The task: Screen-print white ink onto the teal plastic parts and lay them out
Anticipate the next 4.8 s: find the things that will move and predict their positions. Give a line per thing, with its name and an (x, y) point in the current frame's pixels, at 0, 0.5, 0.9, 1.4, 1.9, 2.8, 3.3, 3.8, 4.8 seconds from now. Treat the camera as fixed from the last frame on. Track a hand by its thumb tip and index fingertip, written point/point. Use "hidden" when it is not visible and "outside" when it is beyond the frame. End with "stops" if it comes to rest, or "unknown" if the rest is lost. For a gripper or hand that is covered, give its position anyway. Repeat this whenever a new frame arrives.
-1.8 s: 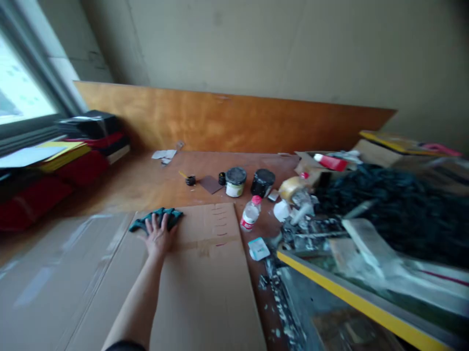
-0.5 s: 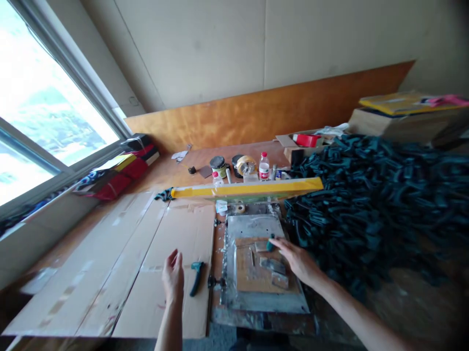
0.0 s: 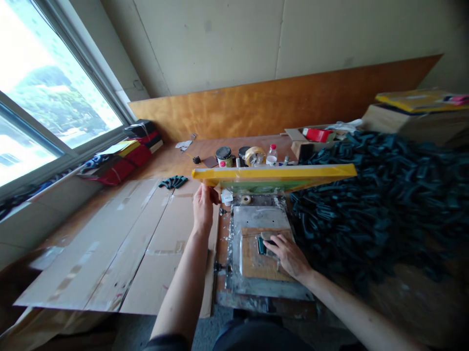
screen-printing frame with green mesh: (270, 179) (262, 254) (261, 253) (262, 253) (270, 179) (260, 181) (267, 181) (260, 251) (262, 250)
squeegee: hidden (263, 216) (278, 253) (264, 220) hidden hidden hidden (263, 216) (264, 212)
teal plastic handle part: (265, 246) hidden hidden hidden (269, 245) (192, 258) (191, 260) stops
teal plastic handle part: hidden hidden hidden hidden hidden (333, 244) (266, 247) hidden hidden
left hand: (204, 183)/(215, 196) (225, 248)/(221, 236) (224, 248)/(223, 239) (225, 246)/(221, 236) (205, 184)/(217, 188) (196, 267)/(196, 260) (203, 183)/(218, 194) (225, 251)/(221, 240) (223, 244)/(220, 234)
right hand: (279, 251)/(263, 244) (269, 219)/(265, 207) (278, 255)/(276, 261) (264, 226)/(257, 211) (277, 244)/(283, 245) (338, 250)/(328, 235) (278, 251)/(264, 245) (271, 220)/(267, 206) (266, 215)/(260, 199)

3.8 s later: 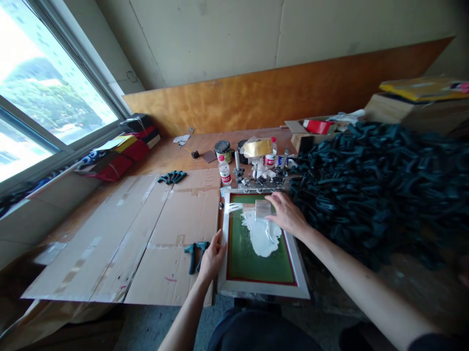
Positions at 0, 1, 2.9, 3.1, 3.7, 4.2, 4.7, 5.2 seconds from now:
screen-printing frame with green mesh: (260, 242) (262, 241) (257, 171) (266, 178) (262, 242) stops
squeegee: (263, 209) (264, 204) hidden hidden (265, 202) (269, 215) (272, 247) (268, 235)
left hand: (226, 243)/(221, 232) (223, 237)/(220, 227) (204, 186)/(213, 188) (200, 177)/(215, 188) (219, 236)/(223, 231) (225, 244)/(222, 233) stops
right hand: (270, 212)/(267, 199) (265, 208)/(260, 192) (275, 240)/(268, 237) (276, 240)/(261, 235) (295, 216)/(291, 213) (268, 218)/(268, 215) (275, 248)/(274, 254) (267, 240)/(259, 235)

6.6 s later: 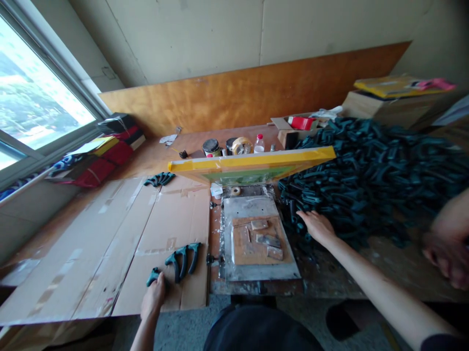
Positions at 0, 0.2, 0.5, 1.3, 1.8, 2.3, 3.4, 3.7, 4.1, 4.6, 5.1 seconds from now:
screen-printing frame with green mesh: (249, 169) (249, 169) (249, 169) (252, 236) (251, 235) (254, 236) (252, 168) (252, 168) (255, 168) (253, 236) (251, 236)
squeegee: hidden hidden hidden (249, 208) (253, 232) (251, 195) hidden hidden hidden (252, 204) (263, 241)
teal plastic handle part: (155, 278) (158, 276) (163, 272) stops
teal plastic handle part: hidden (303, 212) (259, 233) hidden hidden hidden hidden hidden (152, 283) stops
teal plastic handle part: hidden hidden hidden hidden hidden hidden hidden (285, 212) (254, 233) hidden hidden
right hand: (312, 222)/(299, 214) (304, 214)/(300, 210) (267, 227)/(266, 226) (257, 211)/(252, 203) (263, 235)/(258, 239) (258, 192)/(255, 178) (296, 211)/(288, 213) (289, 216)/(281, 212) (260, 234)/(249, 231) (264, 205)/(262, 191) (264, 241)/(262, 247)

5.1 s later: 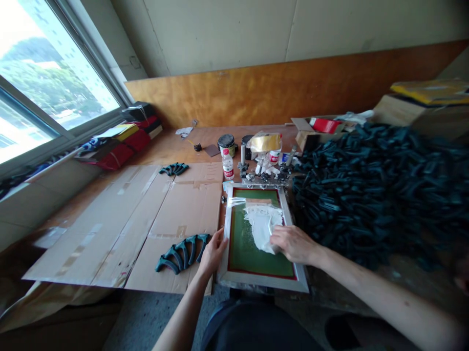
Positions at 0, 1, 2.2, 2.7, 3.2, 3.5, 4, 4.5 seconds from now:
screen-printing frame with green mesh: (260, 235) (279, 165) (265, 167) (265, 167) (269, 231) (261, 236) stops
squeegee: (275, 241) hidden hidden hidden (270, 186) (265, 205) (274, 234) (265, 203)
teal plastic handle part: hidden (272, 232) (153, 278) (156, 277) stops
left hand: (228, 239)/(224, 231) (207, 170)/(223, 174) (164, 267)/(171, 281) (202, 206)/(208, 205) (214, 209)/(225, 213) (226, 238)/(222, 226) (226, 237)/(224, 229) (226, 233)/(221, 224)
right hand: (276, 242)/(274, 247) (282, 223)/(288, 223) unknown

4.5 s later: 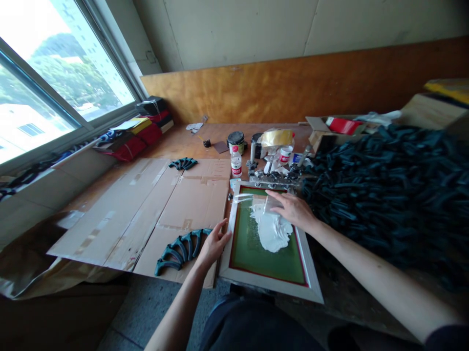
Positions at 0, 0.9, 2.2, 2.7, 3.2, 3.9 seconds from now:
screen-printing frame with green mesh: (269, 237) (218, 171) stops
teal plastic handle part: (207, 235) (207, 235) (195, 229) (209, 230) (211, 208) (217, 209)
teal plastic handle part: (189, 245) (189, 245) (189, 245) (189, 245) (189, 245) (195, 230)
teal plastic handle part: (182, 249) (182, 249) (182, 249) (172, 243) (133, 230) (133, 230)
teal plastic handle part: (166, 263) (166, 263) hidden (155, 258) (155, 255) (165, 242)
teal plastic handle part: hidden (250, 241) (145, 263) hidden hidden (152, 248)
left hand: (232, 231)/(227, 221) (257, 249)/(266, 252) (164, 255)/(168, 266) (166, 251)/(168, 265) (166, 250)/(167, 263) (166, 246)/(165, 256)
right hand: (273, 207)/(268, 192) (262, 242)/(266, 246) (191, 237)/(193, 235) (181, 240)/(183, 241) (209, 211)/(212, 212) (192, 240)/(192, 239)

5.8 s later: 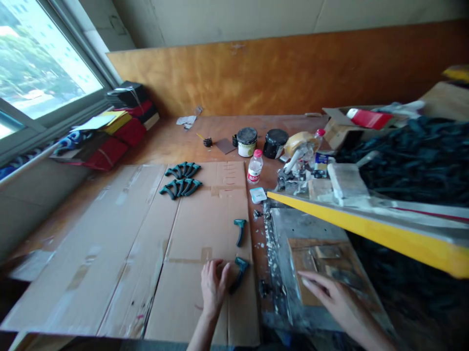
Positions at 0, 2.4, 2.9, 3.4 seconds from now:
teal plastic handle part: (239, 274) hidden hidden (336, 270)
white tissue: hidden hidden (319, 173) (420, 208)
right hand: (305, 280)/(296, 275) (316, 174)/(313, 174) (316, 171)/(318, 173) (437, 208)/(435, 212)

